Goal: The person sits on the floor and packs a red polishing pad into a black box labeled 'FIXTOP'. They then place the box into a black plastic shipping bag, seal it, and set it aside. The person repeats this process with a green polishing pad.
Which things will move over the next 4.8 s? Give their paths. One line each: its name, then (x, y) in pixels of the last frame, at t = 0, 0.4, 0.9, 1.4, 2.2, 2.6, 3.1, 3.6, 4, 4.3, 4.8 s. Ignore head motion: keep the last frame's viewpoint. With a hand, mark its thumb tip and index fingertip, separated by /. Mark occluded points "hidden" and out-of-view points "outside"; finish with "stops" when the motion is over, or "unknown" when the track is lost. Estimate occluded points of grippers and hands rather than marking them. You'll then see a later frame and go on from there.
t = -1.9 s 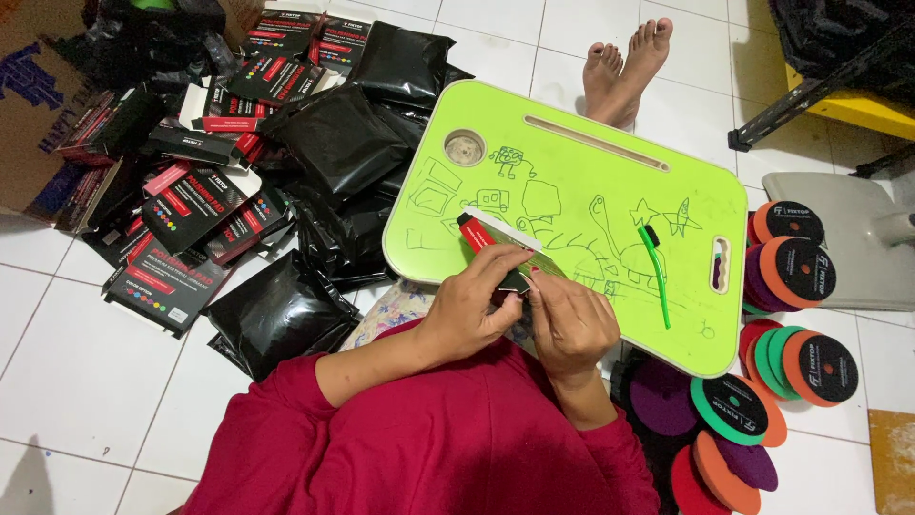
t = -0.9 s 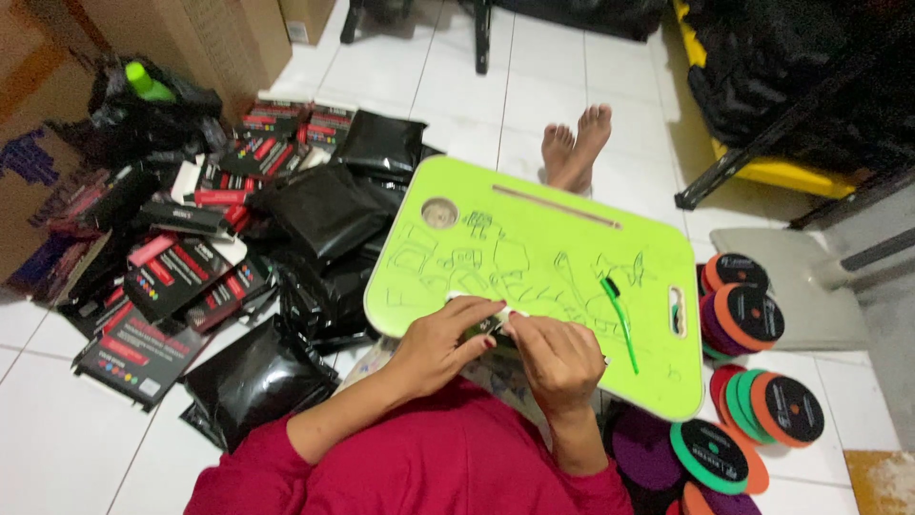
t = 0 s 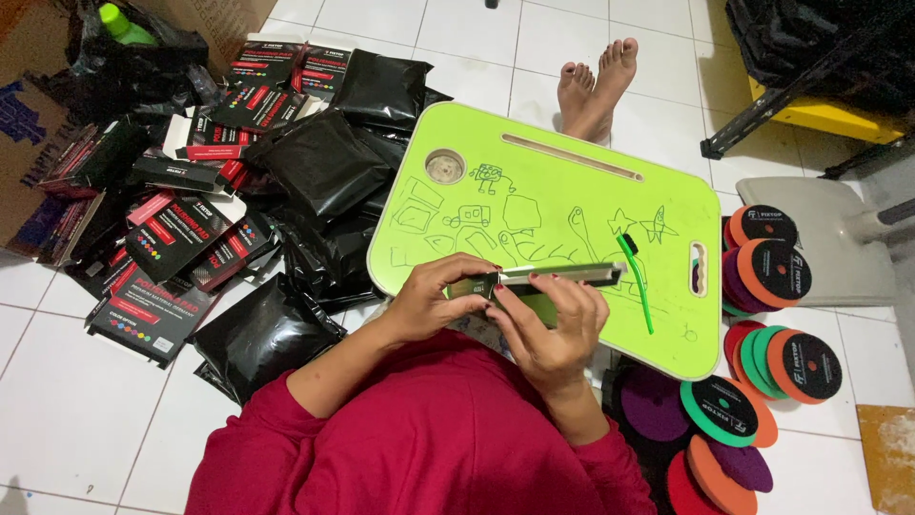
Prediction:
black and red FIXTOP polishing pad box: (538, 286) (538, 284) (528, 279) (521, 280) (527, 284) (535, 302) (534, 305) (542, 306) (537, 296) (526, 308) (531, 307)
left hand: (490, 302)/(495, 272) (487, 305)/(494, 275) (458, 296)/(461, 264) (469, 312)/(475, 283) (468, 317)/(474, 286) (477, 322)/(485, 288) (484, 331)/(495, 312) (482, 327)/(500, 312) (466, 313)/(488, 287) (460, 310)/(474, 271) (468, 306)/(485, 272)
right hand: (494, 306)/(498, 294) (489, 301)/(497, 294) (613, 294)/(645, 255) (579, 288)/(599, 268) (593, 288)/(602, 274) (602, 284)/(601, 286) (608, 280)/(607, 291) (615, 284)/(614, 292) (605, 311)/(635, 270) (579, 344)/(616, 309) (583, 336)/(594, 315)

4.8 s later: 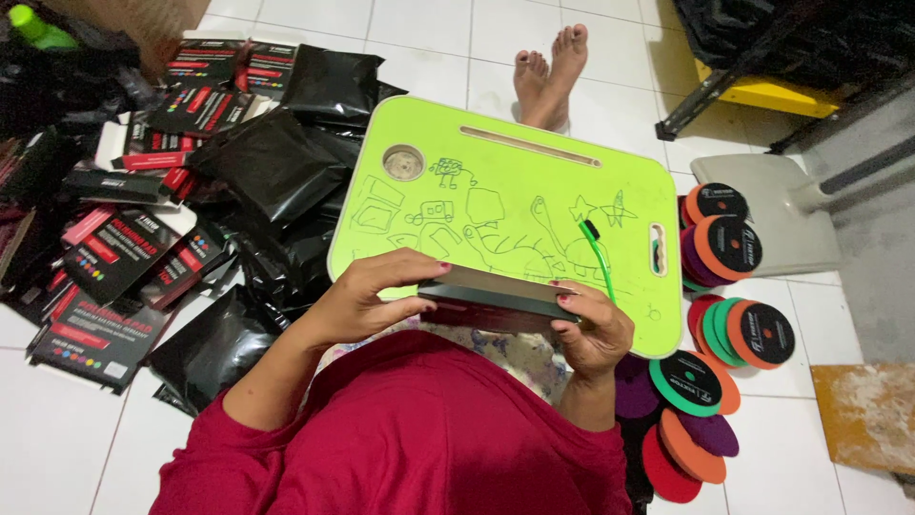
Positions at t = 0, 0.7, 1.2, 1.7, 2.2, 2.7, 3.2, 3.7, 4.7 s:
black and red FIXTOP polishing pad box: (497, 300) (512, 281) (510, 277) (497, 258) (480, 238) (481, 240) (484, 236) stops
left hand: (433, 305)/(448, 269) (450, 302)/(457, 294) (444, 286)/(450, 257) (455, 284)/(456, 250) (466, 288)/(467, 257) (461, 285)/(464, 259) (456, 280)/(463, 259) (453, 283)/(454, 250) (438, 242)/(400, 214)
right hand: (552, 325)/(561, 303) (576, 301)/(602, 285) (553, 301)/(559, 298) (545, 327)/(595, 253) (514, 291)/(532, 262) (512, 286)/(528, 266) (521, 284)/(534, 262) (548, 280)/(548, 264) (535, 281)/(560, 248)

